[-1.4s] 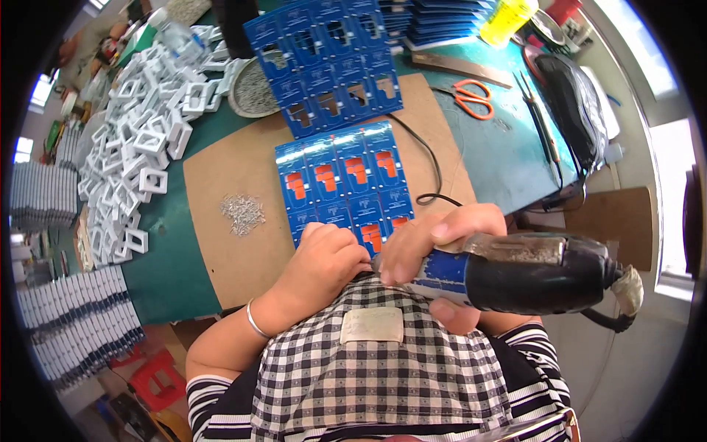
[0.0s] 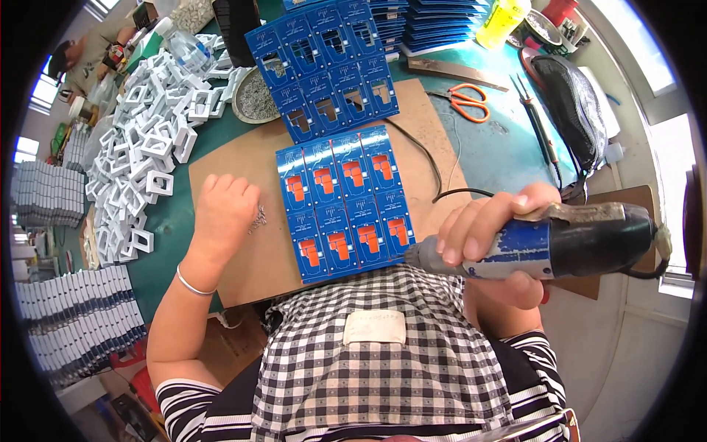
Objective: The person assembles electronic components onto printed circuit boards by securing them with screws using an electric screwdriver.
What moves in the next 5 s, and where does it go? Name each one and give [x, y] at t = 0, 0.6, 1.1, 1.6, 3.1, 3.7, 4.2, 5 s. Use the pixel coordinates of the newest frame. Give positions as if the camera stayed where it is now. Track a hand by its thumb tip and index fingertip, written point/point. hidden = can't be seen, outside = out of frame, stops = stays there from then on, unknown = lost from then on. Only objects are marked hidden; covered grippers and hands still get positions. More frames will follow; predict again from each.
blue and black electric screwdriver: [544, 244] [549, 243] [528, 260] [486, 279] [554, 229] [541, 260] [497, 293] [526, 203]
left hand: [248, 199]/[249, 198] [367, 260]/[375, 255] [370, 259]/[376, 255] [366, 258]/[371, 252] [377, 254]/[384, 248] [382, 255]/[388, 250] [385, 259]/[390, 247] [228, 195]/[224, 190]
right hand: [513, 288]/[526, 185] [502, 280]/[530, 198] [473, 299]/[493, 219] [418, 315]/[432, 232] [550, 254]/[543, 180] [470, 297]/[508, 217] [425, 320]/[448, 250] [537, 224]/[514, 149]

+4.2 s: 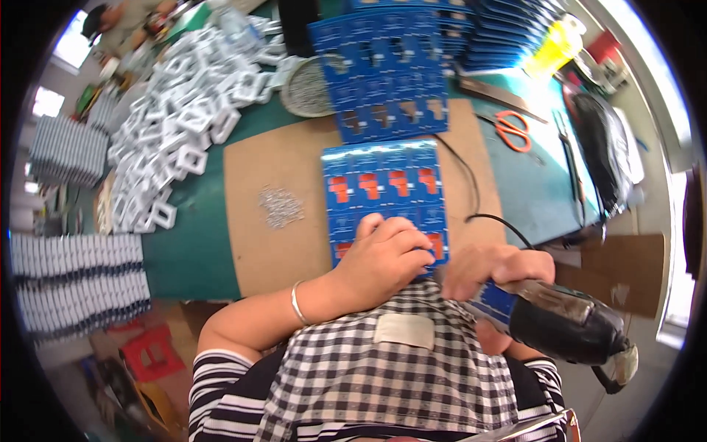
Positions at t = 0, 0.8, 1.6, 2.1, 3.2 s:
blue and black electric screwdriver: [530, 316] [560, 237] [588, 269] [577, 279] [529, 180]
left hand: [414, 271]/[422, 260] [261, 185]/[259, 179] [428, 268]/[437, 262] [433, 267]/[437, 260] [359, 255]/[366, 240]
right hand: [458, 335]/[496, 272] [567, 257]/[556, 185] [570, 289]/[580, 222] [523, 299]/[564, 236] [522, 177]/[514, 151]

